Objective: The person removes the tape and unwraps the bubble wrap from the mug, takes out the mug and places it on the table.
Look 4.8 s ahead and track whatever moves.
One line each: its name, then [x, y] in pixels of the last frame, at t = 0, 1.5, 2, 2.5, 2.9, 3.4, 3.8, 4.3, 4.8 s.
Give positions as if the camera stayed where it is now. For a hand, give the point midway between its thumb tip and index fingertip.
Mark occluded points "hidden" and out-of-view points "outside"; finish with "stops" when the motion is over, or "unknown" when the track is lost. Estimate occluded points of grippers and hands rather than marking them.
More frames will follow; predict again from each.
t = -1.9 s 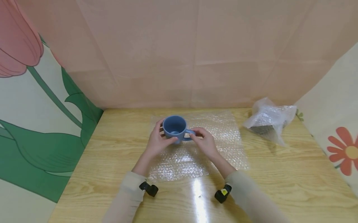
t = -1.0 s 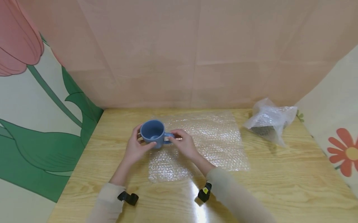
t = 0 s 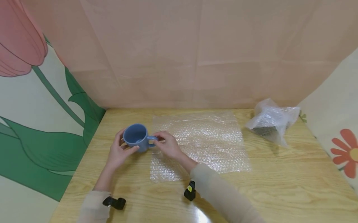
blue ceramic mug: [136, 137] [126, 138] stops
left hand: [139, 137] [128, 138] [128, 138] [127, 138] [124, 137] [124, 136] [132, 136] [143, 135] [156, 136]
right hand: [159, 139] [148, 140] [148, 140] [149, 139] [153, 141] [163, 143] [172, 144] [184, 145] [194, 148]

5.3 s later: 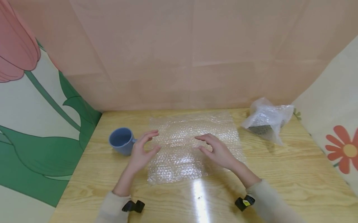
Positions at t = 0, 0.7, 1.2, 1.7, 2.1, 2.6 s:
left hand: [165, 141] [179, 139] [187, 135] [194, 131] [199, 131] unknown
right hand: [204, 143] [222, 132] [236, 122] [256, 115] [268, 113] unknown

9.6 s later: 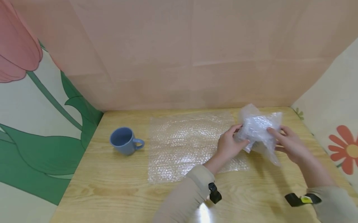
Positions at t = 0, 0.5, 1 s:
bubble-wrapped dark mug: [258, 131] [244, 128] hidden
left hand: [253, 132] [240, 128] unknown
right hand: [277, 129] [263, 126] unknown

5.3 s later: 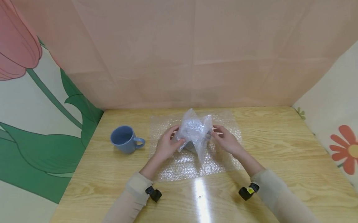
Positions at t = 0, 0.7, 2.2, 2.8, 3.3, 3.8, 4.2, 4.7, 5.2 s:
right hand: [219, 129] [218, 129] [213, 134] [213, 135] [213, 135] [212, 135] [211, 135] [211, 134] [211, 133]

